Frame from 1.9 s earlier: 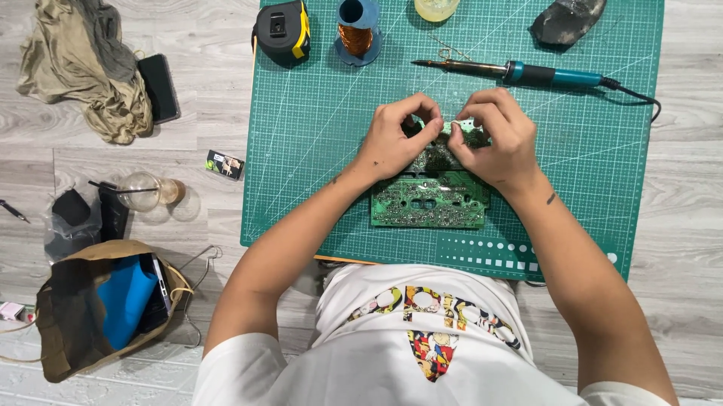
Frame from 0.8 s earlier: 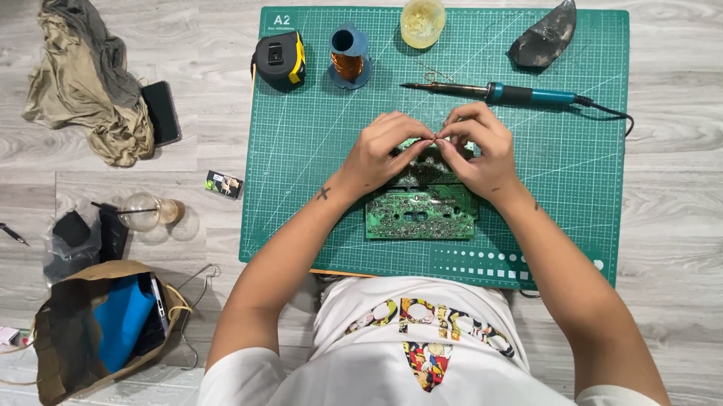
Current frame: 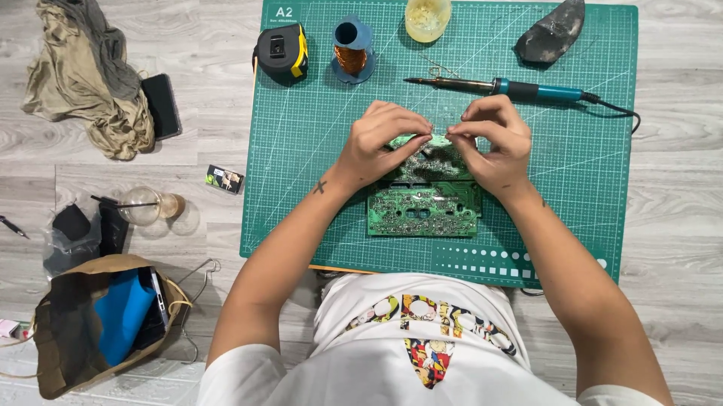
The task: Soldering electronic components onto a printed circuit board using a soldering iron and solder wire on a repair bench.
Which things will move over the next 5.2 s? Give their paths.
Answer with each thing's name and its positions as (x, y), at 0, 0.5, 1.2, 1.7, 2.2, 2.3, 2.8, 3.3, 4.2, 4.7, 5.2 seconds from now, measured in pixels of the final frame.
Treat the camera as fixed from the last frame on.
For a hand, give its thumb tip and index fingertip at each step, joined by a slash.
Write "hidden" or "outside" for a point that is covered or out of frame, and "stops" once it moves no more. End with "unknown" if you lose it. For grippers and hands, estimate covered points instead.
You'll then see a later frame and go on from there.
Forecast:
teal soldering iron: (502, 87) (502, 87) (502, 87) (502, 87) (502, 87) (502, 87) (502, 87) (502, 87) (502, 88) (514, 76) (556, 79)
short thin wire piece: (439, 132) (439, 135) (437, 134) (443, 130) (435, 133) (436, 134) (435, 133) (436, 131) (420, 133) stops
left hand: (428, 139)/(432, 133) (433, 141)/(437, 135) (430, 137)/(433, 134) (427, 137)/(433, 121) (427, 136)/(431, 134) (427, 139)/(432, 136) (434, 139)/(435, 133) (430, 137)/(426, 131) (415, 139)/(411, 141) (412, 134)/(414, 132) (418, 138)/(419, 131)
right hand: (450, 125)/(450, 129) (442, 131)/(444, 135) (443, 129)/(444, 133) (449, 126)/(450, 127) (441, 131)/(443, 131) (439, 132)/(443, 132) (439, 130)/(440, 133) (442, 129)/(446, 125) (495, 97)/(519, 76) (507, 81)/(521, 69) (582, 63)/(592, 65)

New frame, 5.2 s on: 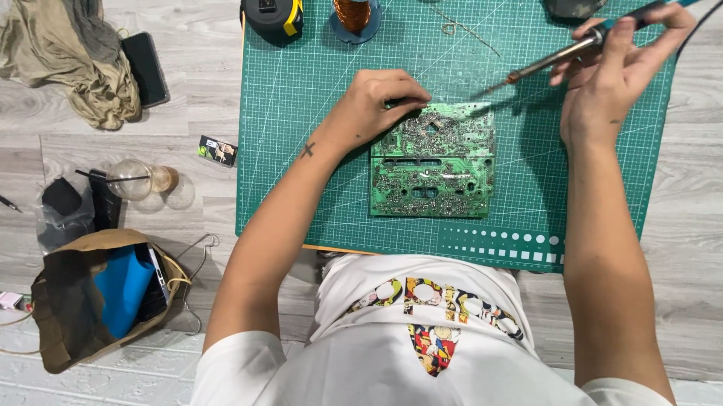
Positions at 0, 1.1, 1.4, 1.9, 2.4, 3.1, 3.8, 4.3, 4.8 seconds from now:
teal soldering iron: (595, 38) (574, 74) stops
left hand: (428, 109)/(429, 101) (433, 109)/(435, 104) (432, 109)/(433, 104) (432, 108)/(433, 106) (431, 109)/(432, 104) (431, 111)/(432, 107) (431, 111)/(432, 106) (428, 106)/(431, 102) (427, 95)/(426, 86)
right hand: (628, 18)/(639, 21) (583, 36)/(557, 69) (572, 38)/(553, 71) (571, 40)/(556, 70) (575, 38)/(565, 67) (575, 39)/(566, 66) (573, 37)/(558, 66) (566, 39)/(555, 69) (565, 37)/(553, 68)

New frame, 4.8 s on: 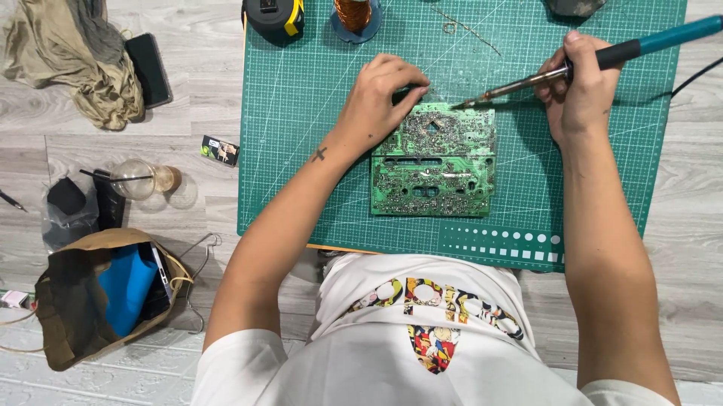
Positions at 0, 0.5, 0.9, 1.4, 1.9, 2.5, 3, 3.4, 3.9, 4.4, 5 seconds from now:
teal soldering iron: (574, 68) (573, 68) (576, 68) (572, 67) (570, 71) (574, 69) (573, 66) (580, 50) (546, 42) stops
short thin wire piece: (428, 88) (419, 83) (419, 83) (419, 83) (419, 83) (419, 83) (419, 83) (419, 83) hidden hidden (453, 88)
left hand: (428, 93)/(427, 85) (289, 113)/(290, 125) (299, 110)/(296, 124) (291, 85)/(286, 91) (290, 96)/(282, 102) (312, 138)/(296, 147) (332, 192)/(310, 202) (405, 79)/(413, 66) (426, 89)/(417, 81) (422, 87)/(420, 85) (448, 85)/(444, 82)
right hand: (567, 34)/(555, 66) (566, 35)/(552, 68) (569, 37)/(556, 67) (567, 36)/(553, 65) (563, 40)/(551, 66) (566, 39)/(553, 69) (566, 37)/(552, 64) (574, 25)/(577, 44) (561, 54)/(547, 63) (484, 80)/(475, 76) (464, 91)/(461, 85)

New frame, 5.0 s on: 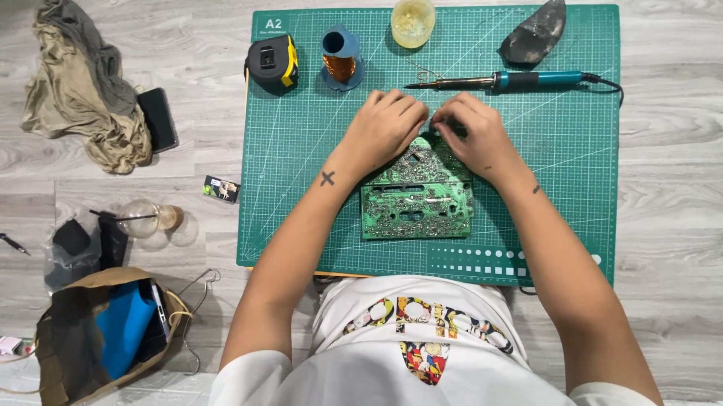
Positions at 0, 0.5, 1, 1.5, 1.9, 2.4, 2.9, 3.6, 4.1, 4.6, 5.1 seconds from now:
left hand: (423, 120)/(419, 117) (428, 123)/(427, 118) (431, 128)/(429, 123) (429, 129)/(430, 126) (431, 128)/(429, 127) (434, 125)/(437, 115) (431, 124)/(436, 115) (433, 125)/(437, 119) (433, 124)/(437, 117) (426, 117)/(428, 112) (437, 124)/(438, 101)
right hand: (438, 124)/(434, 119) (440, 123)/(439, 118) (436, 129)/(437, 122) (438, 130)/(438, 127) (437, 131)/(436, 127) (438, 127)/(438, 124) (443, 125)/(441, 124) (440, 124)/(442, 121) (439, 121)/(442, 124) (447, 115)/(449, 117) (445, 115)/(447, 115)

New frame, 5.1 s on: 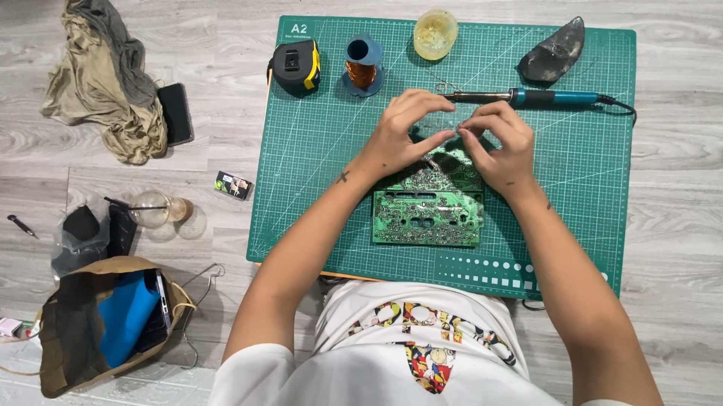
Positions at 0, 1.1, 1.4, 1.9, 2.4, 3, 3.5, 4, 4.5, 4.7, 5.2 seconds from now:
left hand: (453, 133)/(455, 111) (445, 133)/(449, 130) (447, 135)/(449, 133) (448, 142)/(450, 138) (449, 142)/(450, 138) (449, 144)/(451, 140) (450, 141)/(452, 140) (444, 138)/(445, 138) stops
right hand: (461, 126)/(462, 125) (462, 128)/(466, 127) (462, 130)/(463, 130) (459, 134)/(462, 135) (459, 134)/(459, 137) (458, 133)/(456, 137) (460, 134)/(458, 138) (464, 131)/(462, 133) (458, 135)/(456, 139) (458, 134)/(456, 139) (451, 141)/(459, 128)

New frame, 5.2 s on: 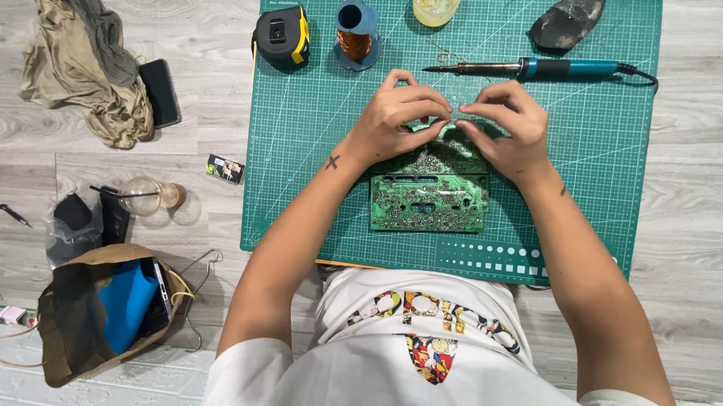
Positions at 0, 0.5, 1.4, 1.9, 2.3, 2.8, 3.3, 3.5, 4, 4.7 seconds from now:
left hand: (449, 125)/(448, 119) (451, 122)/(449, 114) (453, 121)/(454, 114) (450, 114)/(451, 110) (451, 119)/(454, 104) (454, 115)/(453, 109) (452, 112)/(453, 105) (455, 117)/(456, 105) (456, 122)/(457, 113) (452, 115)/(461, 99)
right hand: (455, 121)/(463, 106) (462, 115)/(471, 110) (459, 116)/(466, 110) (464, 109)/(466, 106) (466, 106)/(465, 104) (459, 111)/(461, 107) (459, 109)/(465, 102) (461, 109)/(466, 105) (460, 116)/(464, 114) (465, 107)/(464, 110)

